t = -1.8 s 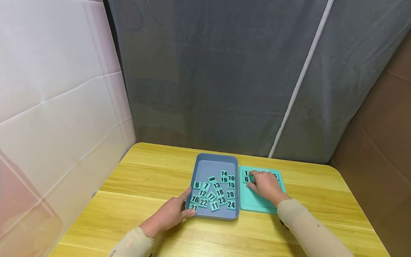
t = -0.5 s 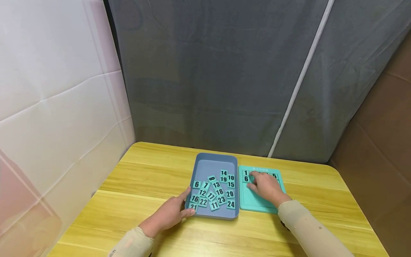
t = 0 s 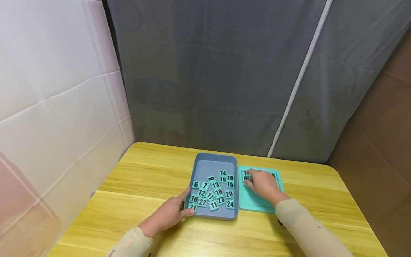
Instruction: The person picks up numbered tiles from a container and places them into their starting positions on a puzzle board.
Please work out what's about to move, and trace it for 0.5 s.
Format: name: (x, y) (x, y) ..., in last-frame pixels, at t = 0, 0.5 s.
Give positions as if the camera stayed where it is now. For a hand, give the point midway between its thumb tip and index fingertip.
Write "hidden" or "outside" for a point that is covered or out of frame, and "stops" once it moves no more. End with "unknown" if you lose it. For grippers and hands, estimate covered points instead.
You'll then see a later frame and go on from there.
right hand: (236, 177) (223, 177)

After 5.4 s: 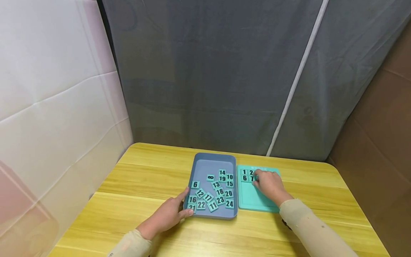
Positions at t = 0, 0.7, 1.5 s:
right hand: (245, 178) (244, 179) (212, 177)

